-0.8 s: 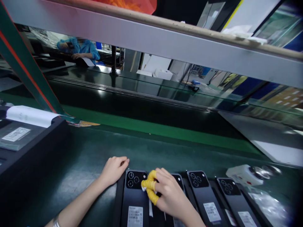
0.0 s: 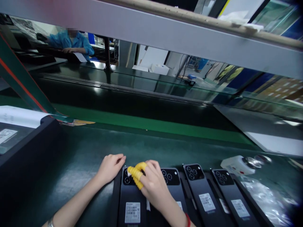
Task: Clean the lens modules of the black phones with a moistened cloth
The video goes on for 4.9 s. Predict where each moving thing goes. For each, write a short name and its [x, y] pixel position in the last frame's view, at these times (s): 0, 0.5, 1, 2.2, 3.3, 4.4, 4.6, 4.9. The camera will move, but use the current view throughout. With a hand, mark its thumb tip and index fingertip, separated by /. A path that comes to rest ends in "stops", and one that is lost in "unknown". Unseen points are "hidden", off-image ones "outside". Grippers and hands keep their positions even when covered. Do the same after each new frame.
small white cleaning cloth: [129, 173] [131, 163] [136, 163] [143, 170] [133, 171] [144, 167] [142, 163] [144, 168]
right hand: [138, 173]/[131, 171] [140, 164]/[132, 162] [144, 164]/[136, 160] [151, 167]/[144, 165] [149, 170]/[135, 166] [152, 165]/[146, 170] [154, 166]/[142, 161] [157, 167]/[143, 165]

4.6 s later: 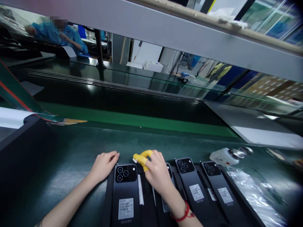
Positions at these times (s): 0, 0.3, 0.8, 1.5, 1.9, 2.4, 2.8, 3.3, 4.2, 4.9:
small white cleaning cloth: [135, 160] [137, 165] [180, 142] [221, 151] [195, 141] [209, 135] [200, 137] [116, 174] [126, 161] [119, 169]
white solvent dispenser bottle with metal cap: [225, 157] [225, 157] [225, 157] [223, 154] [198, 143] [194, 147] stops
right hand: [147, 163]/[135, 158] [150, 163]/[136, 162] [190, 147]/[186, 143] [224, 153]/[222, 154] [197, 143]/[195, 141] [214, 140]/[210, 137] [211, 141]/[204, 141] [126, 171]/[121, 174] [136, 164]/[127, 162] [133, 165]/[122, 169]

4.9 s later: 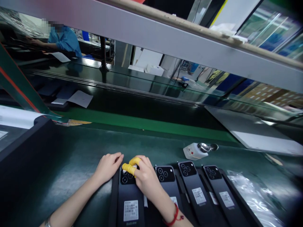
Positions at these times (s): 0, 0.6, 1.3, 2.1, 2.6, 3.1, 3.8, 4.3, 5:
small white cleaning cloth: [125, 170] [135, 174] [131, 170] [127, 178] [139, 187] [135, 175] [131, 172] [132, 173] [127, 175]
right hand: [137, 167]/[127, 170] [140, 166]/[128, 170] [141, 165]/[130, 168] [143, 169]/[129, 174] [148, 177]/[137, 186] [140, 174]/[134, 174] [145, 172]/[132, 172] [146, 172]/[131, 170] [135, 175]/[127, 175]

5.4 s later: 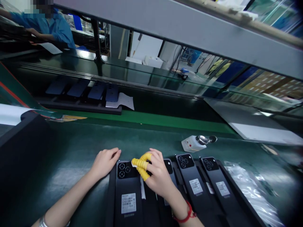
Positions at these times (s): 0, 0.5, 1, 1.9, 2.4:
small white cleaning cloth: [134, 165] [135, 161] [132, 164] [139, 159] [134, 178]
right hand: [139, 165]/[131, 164] [149, 165]/[132, 160] [146, 165]/[132, 163] [151, 160]/[141, 159] [137, 178]/[133, 178]

